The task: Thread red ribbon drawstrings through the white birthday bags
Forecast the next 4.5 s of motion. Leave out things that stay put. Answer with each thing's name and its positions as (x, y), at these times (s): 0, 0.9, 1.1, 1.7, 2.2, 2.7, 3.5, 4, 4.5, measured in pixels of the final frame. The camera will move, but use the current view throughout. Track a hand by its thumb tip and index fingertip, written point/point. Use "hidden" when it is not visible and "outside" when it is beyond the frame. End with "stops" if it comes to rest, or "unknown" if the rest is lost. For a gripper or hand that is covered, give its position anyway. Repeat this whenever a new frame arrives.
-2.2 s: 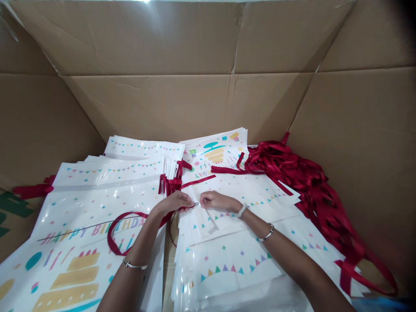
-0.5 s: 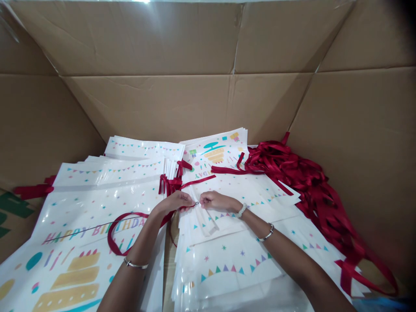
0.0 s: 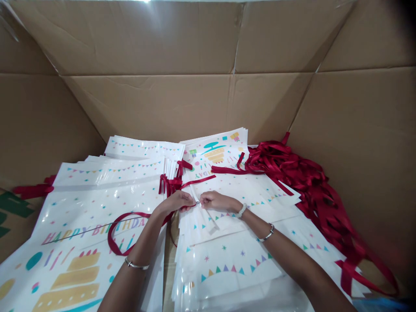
right hand: (204, 207)/(205, 208) (197, 207)/(203, 205) (197, 207)/(202, 205) (195, 207)/(202, 204) (196, 207)/(202, 205) (198, 205)/(201, 205) stops

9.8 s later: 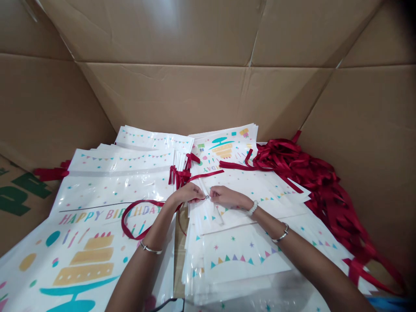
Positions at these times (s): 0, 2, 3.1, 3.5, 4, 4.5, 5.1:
red satin ribbon: (136, 203) (148, 197) (154, 193) (153, 194) (151, 195) (144, 197) (142, 198)
long metal threading wire: (133, 202) (145, 198) (153, 196) (152, 196) (151, 196) (145, 200) (145, 201)

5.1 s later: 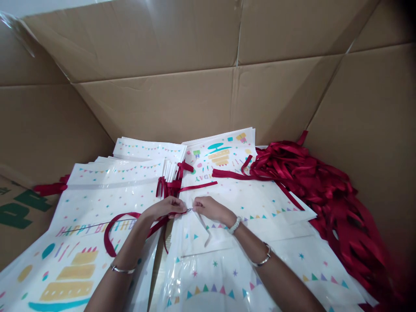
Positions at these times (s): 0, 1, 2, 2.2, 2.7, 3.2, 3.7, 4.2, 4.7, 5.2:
long metal threading wire: (123, 219) (122, 220) (119, 221) (117, 222) (111, 231) (104, 233) (109, 236) (107, 224) (111, 225) (105, 231)
left hand: (186, 211)/(182, 215) (189, 211)/(184, 216) (191, 211)/(184, 216) (193, 211)/(185, 216) (194, 210)/(186, 208) (197, 210)/(184, 212) (193, 211)/(183, 215) (191, 214)/(181, 217) (193, 211)/(181, 217) (196, 210)/(185, 214)

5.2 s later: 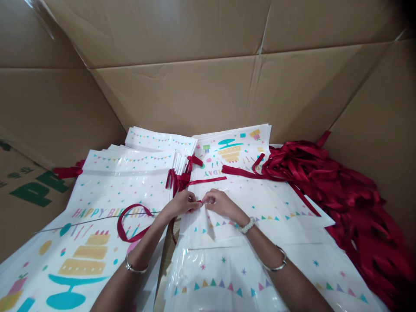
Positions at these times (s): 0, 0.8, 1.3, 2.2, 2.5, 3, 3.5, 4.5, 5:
red satin ribbon: (129, 208) (125, 209) (124, 210) (123, 209) (121, 209) stops
long metal threading wire: (118, 217) (115, 220) (119, 215) (123, 209) (119, 210) stops
left hand: (206, 205)/(194, 208) (204, 204)/(193, 208) (200, 206)/(193, 211) (194, 210)/(187, 213) (190, 206)/(182, 210) (191, 206)/(182, 210) (192, 207)/(183, 211) (192, 207)/(183, 210) (195, 208)/(188, 209)
right hand: (207, 205)/(203, 204) (210, 210)/(217, 211) (204, 202)/(213, 209) (207, 204)/(211, 208) (202, 205)/(211, 207) (206, 205)/(209, 210) (211, 205)/(212, 211) (207, 207)/(207, 209) (202, 206)/(207, 208)

